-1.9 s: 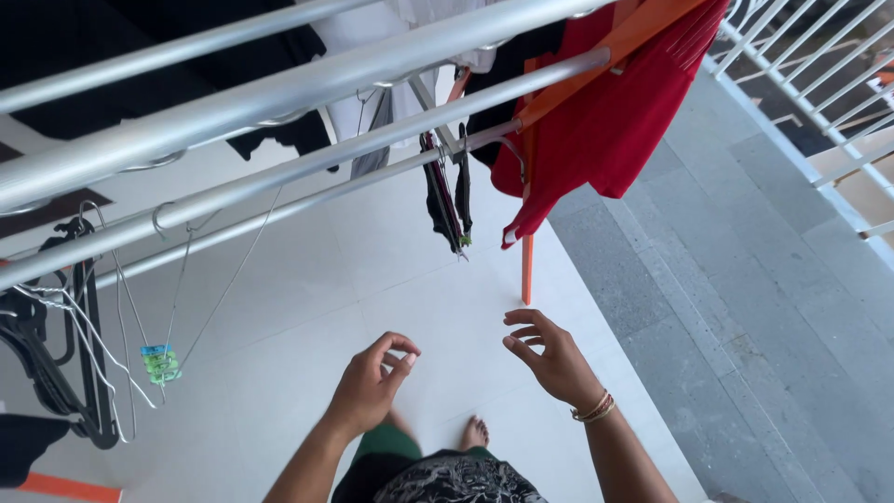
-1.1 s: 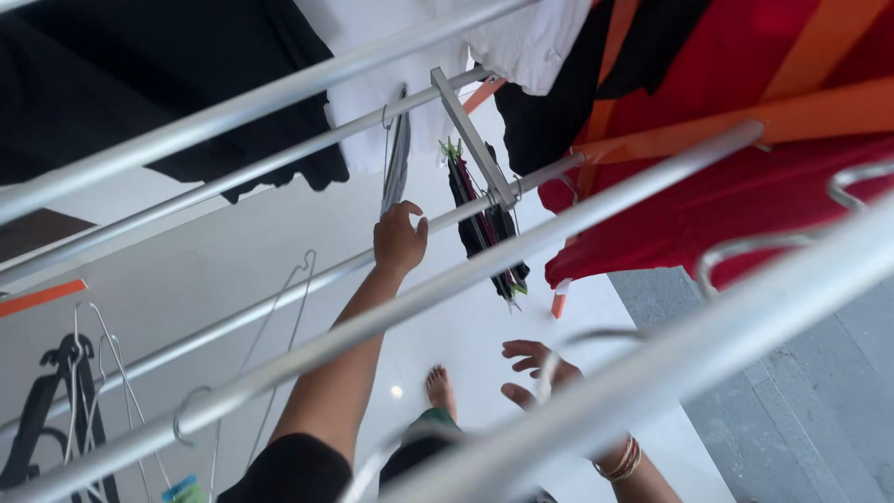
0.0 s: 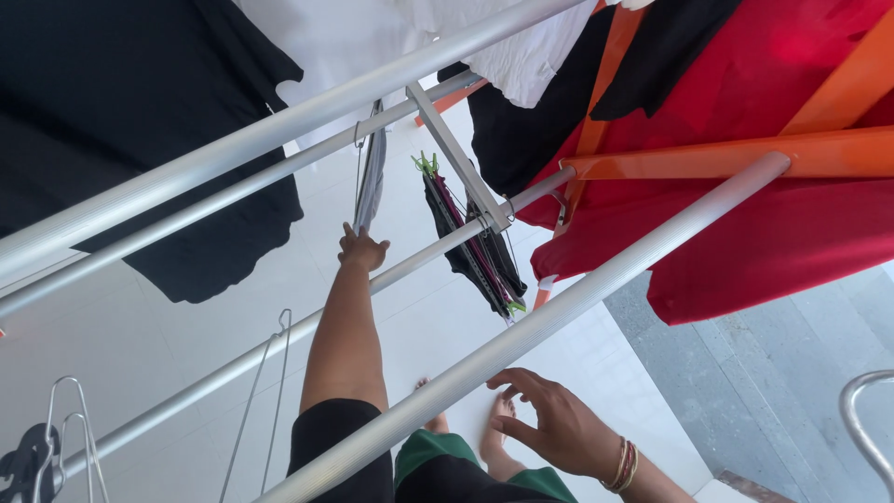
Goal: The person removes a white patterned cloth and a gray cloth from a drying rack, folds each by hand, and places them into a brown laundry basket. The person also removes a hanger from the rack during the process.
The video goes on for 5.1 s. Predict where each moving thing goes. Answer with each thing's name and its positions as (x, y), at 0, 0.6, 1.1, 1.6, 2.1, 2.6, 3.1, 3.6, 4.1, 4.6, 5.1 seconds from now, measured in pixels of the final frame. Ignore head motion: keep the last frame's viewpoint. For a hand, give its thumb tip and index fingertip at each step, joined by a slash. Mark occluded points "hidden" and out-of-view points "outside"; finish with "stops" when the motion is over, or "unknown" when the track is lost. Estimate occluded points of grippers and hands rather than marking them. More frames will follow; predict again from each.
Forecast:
gray underwear: (372, 175) (382, 194) (390, 186) (396, 239) (419, 401) (405, 495) outside outside outside outside outside
thin wire hanger: (360, 170) (369, 186) (377, 179) (394, 228) (436, 415) outside outside outside outside outside outside
left hand: (385, 240)/(359, 227) (375, 227)/(373, 232) (373, 224)/(378, 232) (385, 314)/(383, 312) (412, 492)/(406, 484) outside outside outside outside outside outside
right hand: (491, 419)/(488, 388) (499, 408)/(497, 381) (502, 429)/(494, 397) (522, 436)/(513, 402) (479, 448)/(475, 372) (427, 501)/(425, 485) outside outside outside outside outside

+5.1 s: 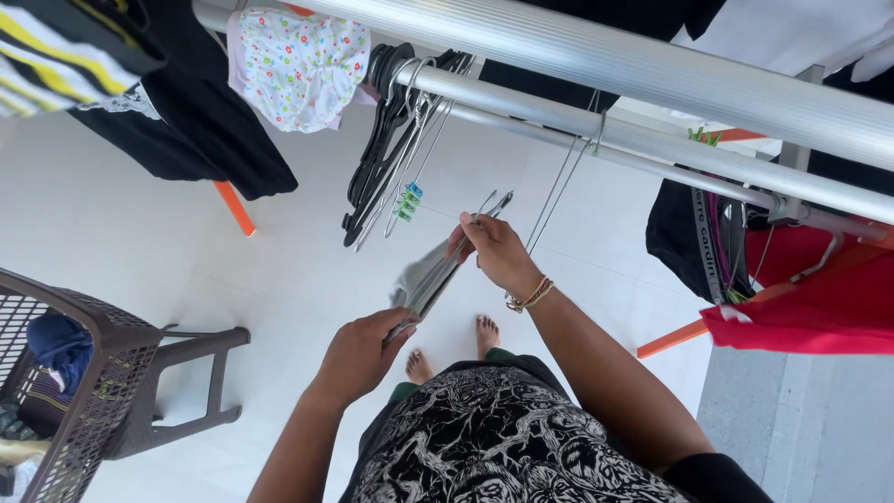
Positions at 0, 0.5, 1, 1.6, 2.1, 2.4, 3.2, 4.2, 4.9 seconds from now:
gray underwear: (430, 277) (427, 254) (395, 311) (404, 300) (410, 330) (413, 331) (433, 318) (436, 320) (420, 266)
thin wire hanger: (453, 260) (448, 248) (430, 273) (438, 263) (411, 232) (424, 275) (521, 273) (551, 202) (525, 187)
left hand: (415, 327)/(414, 323) (412, 325)/(391, 334) (353, 327)/(332, 366) (425, 347)/(418, 371) (392, 325)/(371, 293) (414, 304)/(407, 335) (431, 310)/(428, 309) (432, 312)/(428, 310) (411, 298)/(410, 308)
right hand: (462, 214)/(448, 242) (465, 203)/(460, 229) (471, 219)/(470, 246) (457, 220)/(462, 247) (477, 217)/(472, 260) (485, 232)/(475, 272) (549, 259)/(531, 232) (561, 153)/(555, 136) (434, 299)/(419, 261)

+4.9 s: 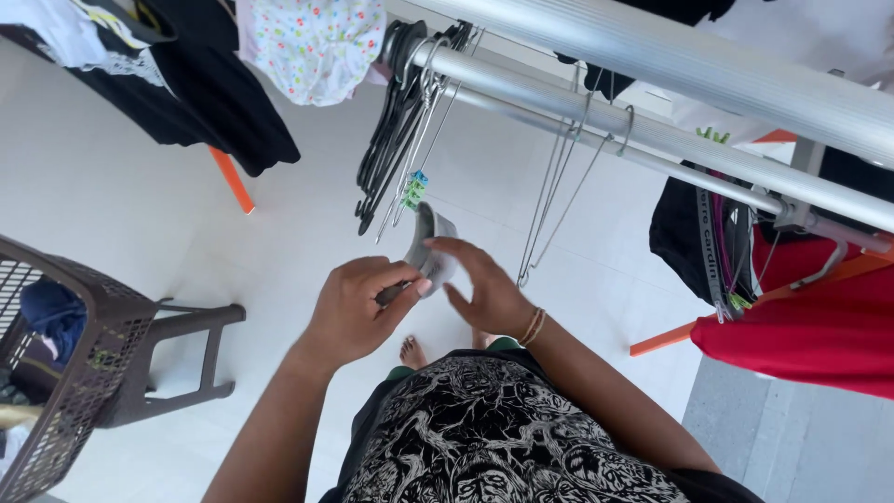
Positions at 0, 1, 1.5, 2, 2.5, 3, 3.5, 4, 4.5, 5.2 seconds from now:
gray underwear: (430, 249) (380, 293) (376, 285) (378, 277) (363, 312) (339, 305) (341, 309) (334, 317) (327, 311) (324, 307)
left hand: (421, 279)/(419, 290) (278, 330)/(274, 320) (251, 313)/(253, 267) (259, 320)/(256, 266) (311, 333)/(275, 257) (306, 402)/(311, 295) (312, 408)/(326, 325) (242, 369)/(238, 307) (279, 330)/(265, 284) (224, 318)/(227, 314)
right hand: (441, 284)/(428, 244) (452, 306)/(461, 252) (452, 289)/(473, 247) (459, 279)/(476, 225) (390, 367)/(387, 296) (324, 319)/(342, 275) (355, 311)/(332, 266) (349, 327)/(347, 321) (335, 319)/(340, 321) (359, 266)/(385, 282)

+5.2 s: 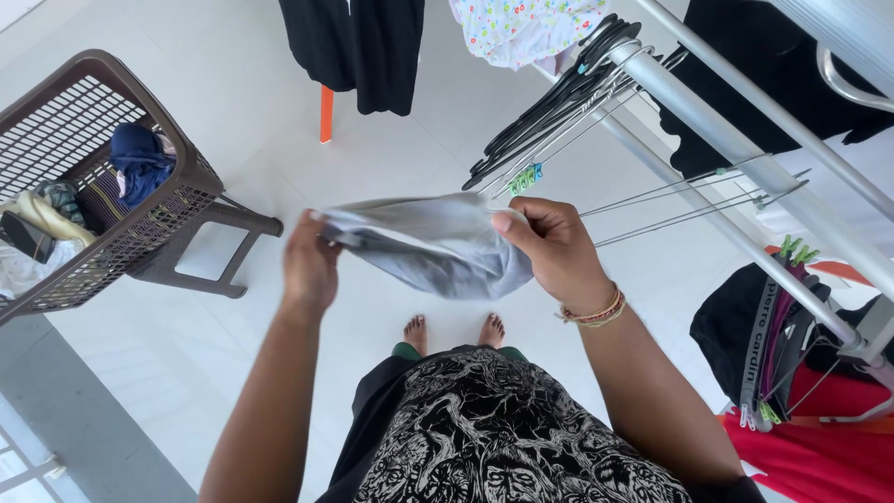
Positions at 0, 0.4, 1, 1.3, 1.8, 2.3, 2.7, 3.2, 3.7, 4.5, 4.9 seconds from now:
gray underwear: (430, 246) (372, 268) (361, 272) (352, 256) (369, 275) (346, 230) (370, 246) (335, 266) (355, 229) (370, 218) (380, 253)
left hand: (320, 220)/(326, 217) (279, 174)/(271, 192) (331, 249)/(284, 268) (212, 215)/(176, 245) (198, 210)/(177, 243) (169, 260)/(174, 230) (222, 280)/(230, 257) (217, 224)/(150, 153) (325, 186)/(295, 157) (256, 245)/(280, 201) (252, 240)/(265, 208)
right hand: (503, 221)/(519, 245) (460, 346)/(446, 340) (437, 238)/(434, 214) (469, 210)/(476, 194) (482, 219)/(476, 232) (474, 178)/(504, 190) (487, 172)/(511, 177) (455, 265)/(482, 283) (435, 335)/(337, 297) (398, 257)/(466, 148) (464, 202)/(415, 192)

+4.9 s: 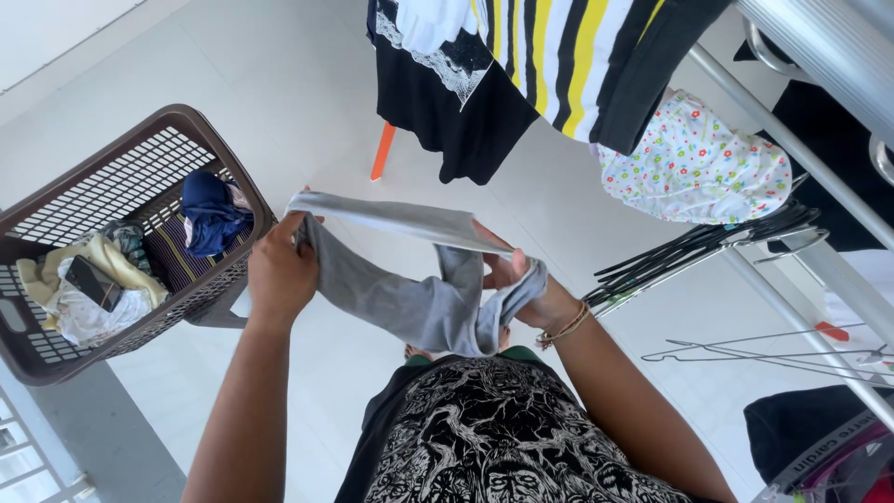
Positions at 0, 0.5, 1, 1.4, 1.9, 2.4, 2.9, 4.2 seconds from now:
gray underwear: (422, 275) (438, 259) (444, 241) (420, 224) (432, 277) (398, 227) (322, 202) (411, 263)
left hand: (300, 247)/(316, 217) (316, 242)/(316, 216) (309, 244)/(329, 228) (303, 245)/(296, 203) (321, 261)/(337, 248) (310, 211)/(290, 172) (343, 216)/(363, 198) (335, 299)/(320, 287)
right hand: (514, 237)/(463, 220) (553, 215)/(495, 211) (582, 225)/(549, 183) (562, 219)/(548, 165) (542, 250)/(518, 234) (499, 301)/(464, 302) (421, 253)/(409, 220) (487, 215)/(490, 225)

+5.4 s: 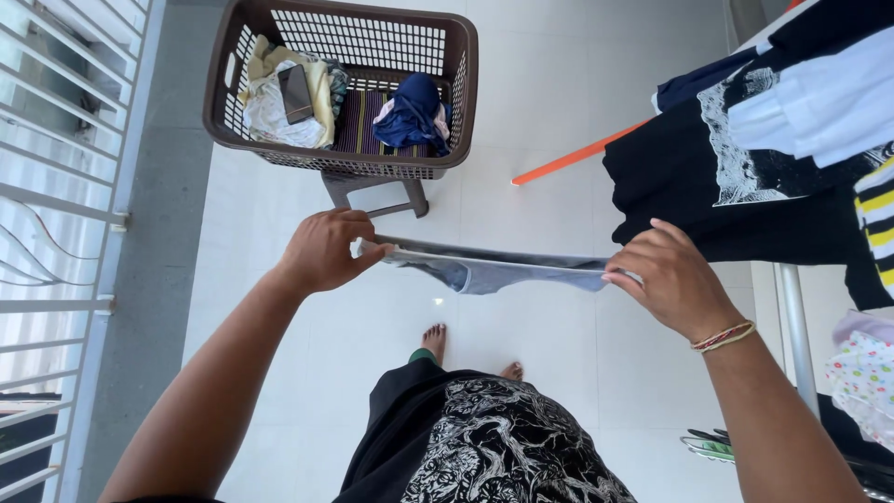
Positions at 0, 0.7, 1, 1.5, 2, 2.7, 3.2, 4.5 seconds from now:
gray underwear: (492, 270) (494, 267) (517, 263) (516, 254) (560, 242) (648, 305) (692, 314) (782, 356)
left hand: (383, 245)/(372, 248) (406, 215)/(398, 237) (437, 280)/(434, 252) (434, 271)/(420, 248) (470, 245)/(496, 209) (610, 248)/(623, 246) (662, 285)/(666, 275) (797, 288)/(866, 273)
right hand: (611, 278)/(614, 273) (610, 274)/(608, 260) (619, 246)/(617, 232) (603, 230)/(603, 222) (607, 215)/(607, 215) (675, 280)/(706, 271) (778, 323)/(784, 312) (774, 441)/(827, 414)

